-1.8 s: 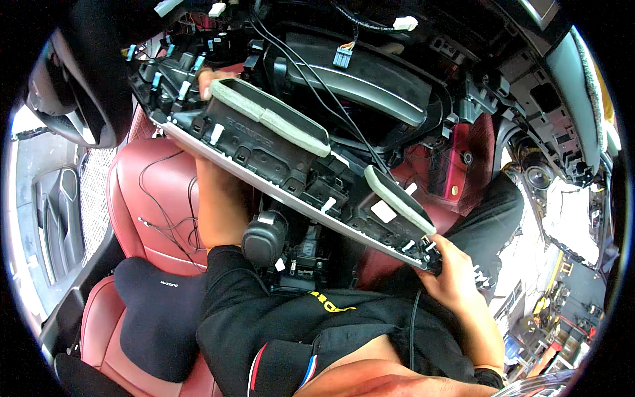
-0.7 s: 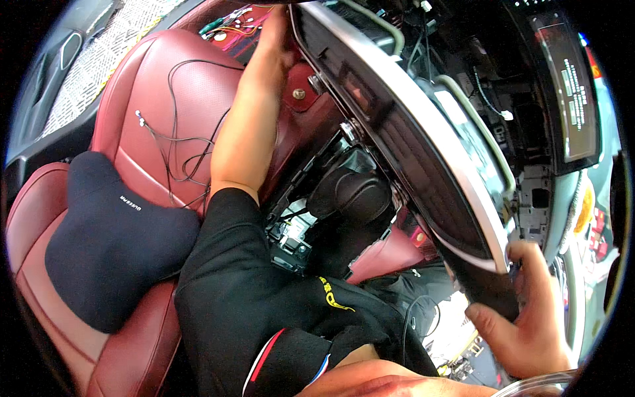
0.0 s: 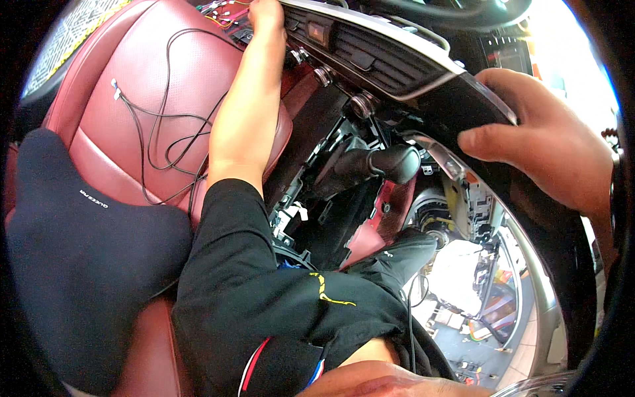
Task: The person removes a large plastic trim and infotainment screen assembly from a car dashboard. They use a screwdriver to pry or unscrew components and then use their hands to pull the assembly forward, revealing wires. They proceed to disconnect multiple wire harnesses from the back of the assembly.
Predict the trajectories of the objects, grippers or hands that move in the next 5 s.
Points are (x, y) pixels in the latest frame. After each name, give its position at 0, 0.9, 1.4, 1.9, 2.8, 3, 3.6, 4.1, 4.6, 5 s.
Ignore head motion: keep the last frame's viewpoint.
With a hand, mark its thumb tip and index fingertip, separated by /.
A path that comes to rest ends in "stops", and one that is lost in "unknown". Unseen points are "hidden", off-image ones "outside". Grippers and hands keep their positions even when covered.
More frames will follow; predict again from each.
long dashboard trim panel with air vents: (382, 65) (302, 45) (279, 73) (310, 81) (389, 120) stops
black console storage compartment with gray lid: (406, 120) (406, 120) (406, 120) (406, 120) (400, 118) (401, 121) (411, 129) (379, 130) (382, 132) (378, 138)
left hand: outside outside outside outside (375, 76)/(357, 53) (370, 73)/(352, 50) (380, 94)/(381, 63) (348, 77)/(351, 42) (337, 82)/(344, 43) (351, 100)/(353, 66)
right hand: (479, 142)/(481, 109) (249, 55)/(268, 40) (293, 62)/(287, 49) (494, 215)/(494, 203) (412, 153)/(413, 147) (412, 156)/(414, 150) (412, 179)/(413, 176) (377, 189)/(386, 179) (386, 181)/(397, 170) (374, 194)/(384, 183)

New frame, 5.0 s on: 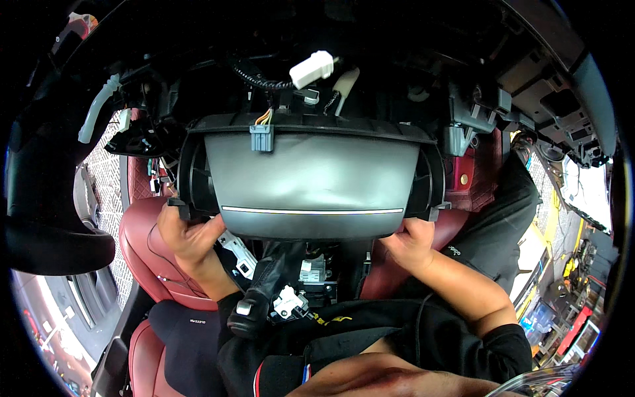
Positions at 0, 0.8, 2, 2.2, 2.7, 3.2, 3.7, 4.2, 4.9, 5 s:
black console storage compartment with gray lid: (313, 181) (313, 191) (319, 208) (318, 205) (322, 204) (322, 201) stops
left hand: (229, 208)/(194, 188) (234, 209)/(220, 196) (248, 235)/(227, 220) (249, 234)/(227, 217) (250, 234)/(232, 212) (248, 232)/(236, 209) (246, 227)/(230, 205) stops
right hand: (373, 224)/(381, 203) (382, 226)/(382, 205) (340, 117)/(332, 112) (338, 118)/(329, 117) (340, 129)/(329, 125) (341, 129)/(332, 122) (352, 126)/(344, 105) (346, 125)/(355, 114) (332, 120)/(356, 115) (336, 118)/(357, 118)

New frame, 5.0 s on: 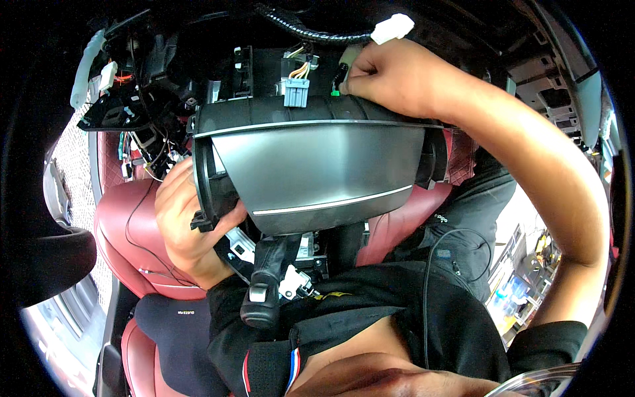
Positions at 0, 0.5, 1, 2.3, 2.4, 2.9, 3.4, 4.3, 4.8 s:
black console storage compartment with gray lid: (319, 169) (296, 161) (267, 122) (258, 95) (241, 99) (276, 149) (286, 174) (273, 168) (275, 159)
left hand: (242, 201)/(227, 181) (216, 194)/(192, 168) (174, 193)/(155, 163) (169, 78)/(173, 70) (152, 79)/(163, 61) (186, 112)/(202, 74) (358, 80)/(370, 60) (278, 67)/(244, 60) (243, 57)/(217, 54)
right hand: (343, 87)/(361, 89) (504, 200)/(509, 185) (512, 240)/(528, 196) (391, 142)/(392, 137) (382, 162)/(382, 152) (401, 197)/(402, 185) (395, 203)/(394, 196) (392, 204)/(389, 191) (388, 199)/(389, 187)

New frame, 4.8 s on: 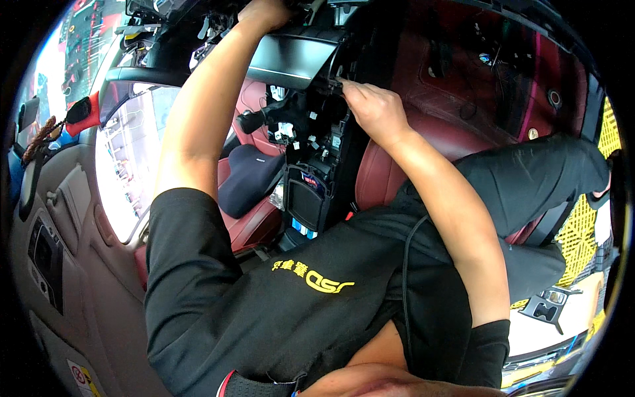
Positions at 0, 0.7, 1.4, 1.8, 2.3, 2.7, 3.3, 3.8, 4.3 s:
left hand: (279, 11)/(272, 10) (282, 9)/(273, 12) (282, 9)/(275, 14) (278, 10)/(269, 14) (286, 6)/(273, 9) (282, 7)/(270, 9) (284, 4)/(274, 8) (290, 3)/(278, 5) (291, 2)/(280, 6)

